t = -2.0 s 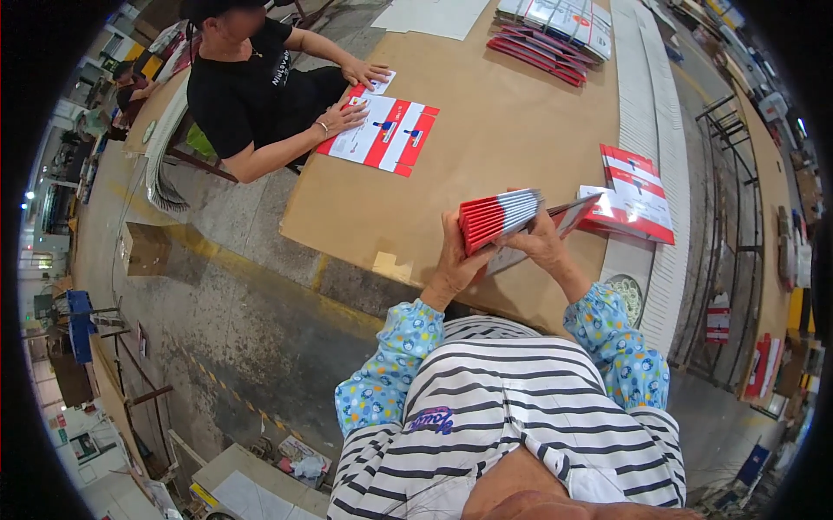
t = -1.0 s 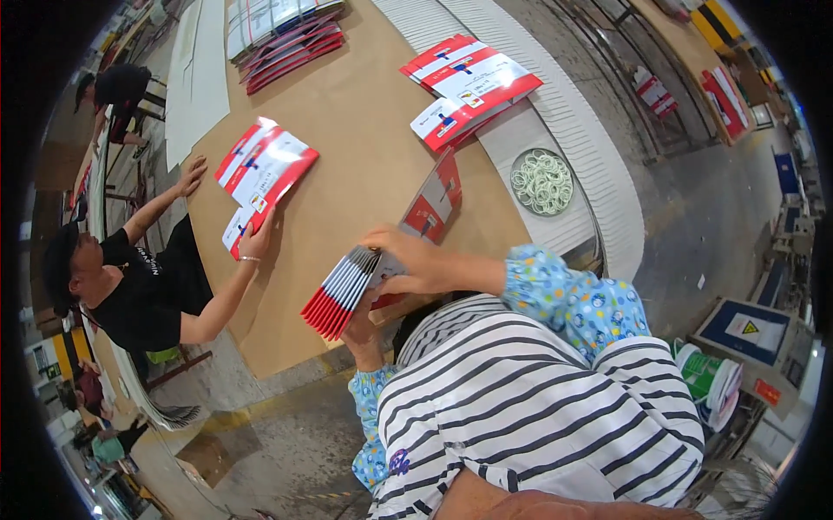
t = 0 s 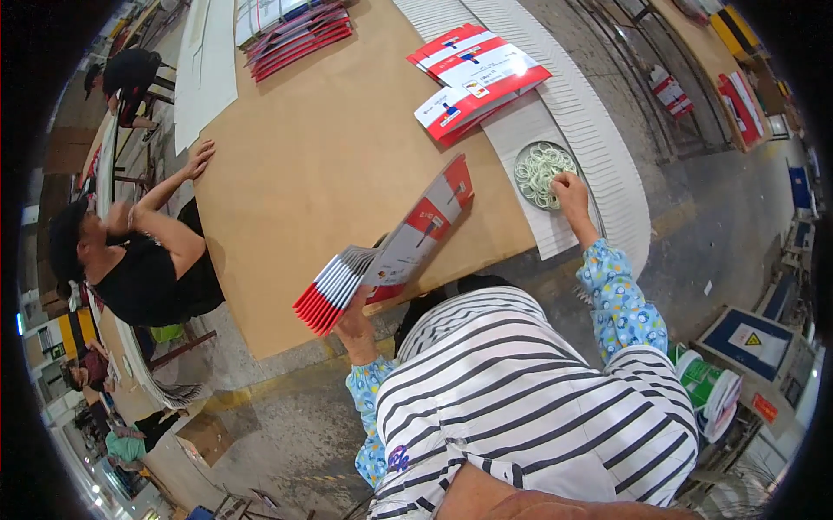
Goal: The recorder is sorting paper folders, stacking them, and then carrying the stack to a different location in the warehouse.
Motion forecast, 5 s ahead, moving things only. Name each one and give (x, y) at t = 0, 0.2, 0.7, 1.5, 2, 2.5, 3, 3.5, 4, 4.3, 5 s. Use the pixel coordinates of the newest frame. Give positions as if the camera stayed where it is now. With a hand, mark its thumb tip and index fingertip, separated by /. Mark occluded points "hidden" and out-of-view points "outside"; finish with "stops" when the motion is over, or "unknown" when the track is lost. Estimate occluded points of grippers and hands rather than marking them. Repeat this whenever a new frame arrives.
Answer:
stack of red and white folders: (388, 260) (364, 286) (411, 298) (409, 272) (410, 276) (410, 280) (414, 280) (412, 287) (414, 287) (419, 331) (408, 283)
left hand: (364, 287)/(347, 276) (352, 313)/(336, 305) (402, 319)/(370, 300) (400, 294)/(375, 279) (412, 291)/(375, 278) (410, 300)/(369, 290) (415, 298)/(378, 280) (410, 301)/(377, 280) (412, 304)/(378, 280) (408, 292)/(380, 274) (411, 294)/(373, 275)
right hand: (554, 183)/(555, 182) (529, 179)/(529, 183) (581, 196)/(581, 194) (556, 137)/(551, 148) (384, 228)/(389, 234) (386, 235)/(390, 243) (361, 258)/(366, 257) (352, 278)/(357, 274) (333, 283)/(346, 280) (371, 358)/(371, 347) (448, 266)/(437, 265)

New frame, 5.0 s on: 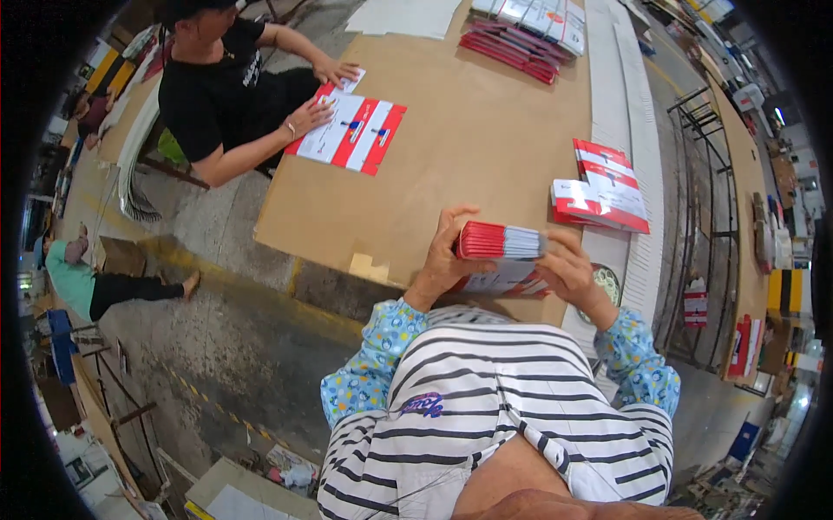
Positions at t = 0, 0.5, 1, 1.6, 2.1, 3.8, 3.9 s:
stack of red and white folders: (502, 257) (505, 261) (524, 233) (598, 335) (615, 433) (756, 344) (758, 343)
left hand: (497, 267)/(484, 231) (479, 267)/(464, 231) (471, 260)/(463, 220) (551, 308)/(569, 283) (609, 403)/(621, 386) (747, 316)/(746, 307) (753, 312)/(752, 303)
right hand: (537, 268)/(539, 259) (492, 257)/(492, 231) (523, 224)/(523, 209) (631, 430)/(637, 422) (567, 469)/(570, 467) (734, 377)/(732, 372) (737, 374)/(736, 369)

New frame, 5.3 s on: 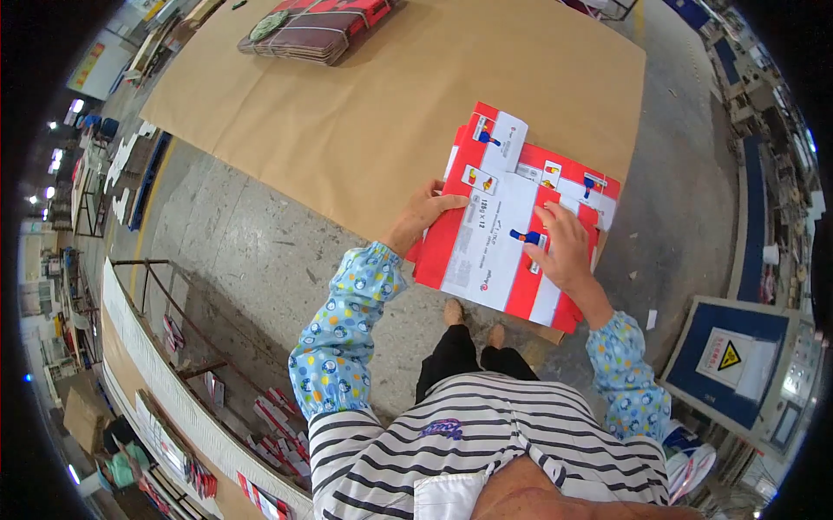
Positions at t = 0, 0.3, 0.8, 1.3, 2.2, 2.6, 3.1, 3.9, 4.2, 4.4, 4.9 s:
stack of red and white folders: (497, 227) (517, 243) (520, 269) (567, 349) stops
thin stack of red and white folders: (263, 499) (263, 499) (263, 499) (263, 499) (263, 499) (263, 499) (263, 499) (263, 499) (273, 481) (276, 483) (264, 517)
left hand: (467, 200)/(456, 193) (484, 196)/(467, 189) (416, 415)/(418, 414) (508, 455)/(506, 452) (524, 518)/(521, 516) outside/(520, 519) outside outside outside outside outside
right hand: (534, 247)/(547, 216) (530, 251)/(533, 219) (534, 263)/(533, 239) (510, 422)/(503, 418) (516, 504)/(511, 501) outside outside (304, 483)/(283, 479) (317, 468)/(301, 469) (323, 472)/(308, 472) (302, 499)/(292, 499)

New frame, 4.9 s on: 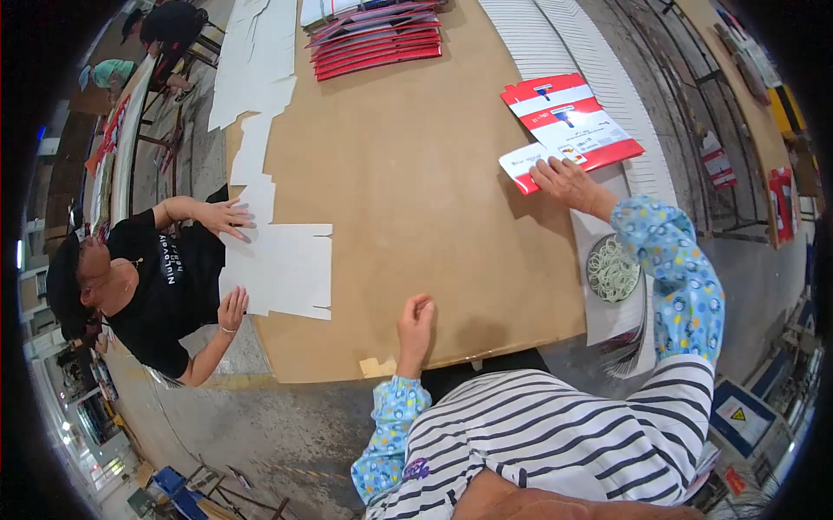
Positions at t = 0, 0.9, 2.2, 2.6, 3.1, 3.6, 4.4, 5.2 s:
thin stack of red and white folders: (571, 130) (446, 241) (453, 220) (449, 217) (434, 242) (337, 294) hidden hidden
thick stack of red and white folders: (376, 42) (376, 42) (385, 79) (383, 76) (385, 146) (419, 260) (386, 310) (419, 291)
left hand: (432, 305)/(427, 297) (406, 260)/(393, 247) (414, 273)/(405, 269) (420, 269)/(413, 266) (426, 264)/(419, 261) (408, 270)/(397, 261) (408, 308)/(371, 277) (429, 281)/(391, 256)
right hand: (545, 181)/(537, 170) (436, 152)/(439, 103) (432, 108)/(400, 76) (436, 101)/(398, 83) (477, 156)/(433, 127) (437, 307)/(421, 284) (404, 285)/(408, 235) (443, 261)/(438, 207)

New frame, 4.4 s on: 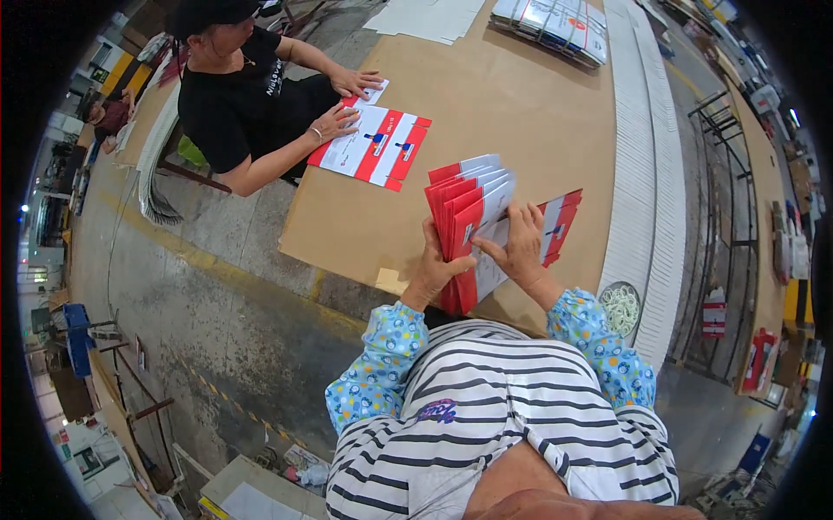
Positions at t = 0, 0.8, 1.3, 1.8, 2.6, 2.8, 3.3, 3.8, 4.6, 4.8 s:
thick stack of red and white folders: (492, 231) (521, 237) (520, 240) (530, 237) (526, 241) (528, 242) (525, 249) (525, 250) (518, 253) (510, 258)
left hand: (473, 260)/(449, 216) (495, 252)/(480, 209) (501, 248)/(481, 208) (513, 242)/(489, 218) (508, 257)/(500, 236) (511, 260)/(502, 239) (506, 263)/(498, 243) (507, 265)/(498, 240) (512, 268)/(506, 245) (505, 272)/(499, 253)
right hand: (475, 241)/(509, 200) (513, 244)/(540, 196) (501, 245)/(510, 216) (517, 242)/(525, 226) (560, 285)/(562, 264) (549, 287)/(547, 264) (544, 296)/(544, 283) (538, 289)/(542, 270) (531, 276)/(540, 264) (525, 277)/(533, 263)

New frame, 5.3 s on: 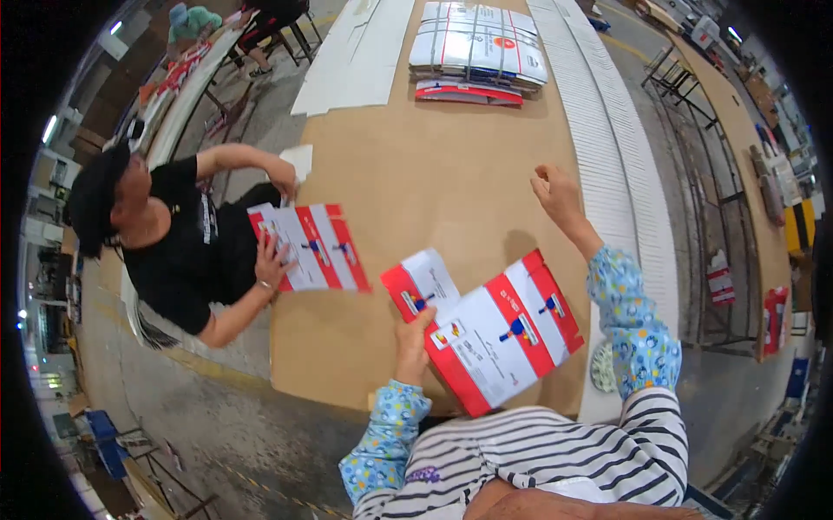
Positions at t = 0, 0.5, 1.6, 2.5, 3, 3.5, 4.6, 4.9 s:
thick stack of red and white folders: (491, 331) (486, 345) (460, 384) (459, 359) (426, 350) (497, 350) (493, 367) (495, 365)
single red and white folder: (469, 94) (459, 101) (476, 347) (483, 346) (487, 347) (492, 346) (494, 354) (496, 355)
left hand: (430, 307)/(424, 296) (437, 334)/(429, 331) (434, 345)/(431, 341) (440, 331)/(434, 328) (442, 350)/(438, 348) (447, 353)/(423, 339) (454, 378)/(442, 356) (444, 364)/(428, 340)
right hand: (536, 182)/(538, 172) (519, 119)/(514, 105) (518, 400)/(508, 375) (506, 401)/(485, 383) (468, 395)/(457, 364) (475, 388)/(457, 369) (478, 425)/(467, 400) (479, 419)/(468, 394)

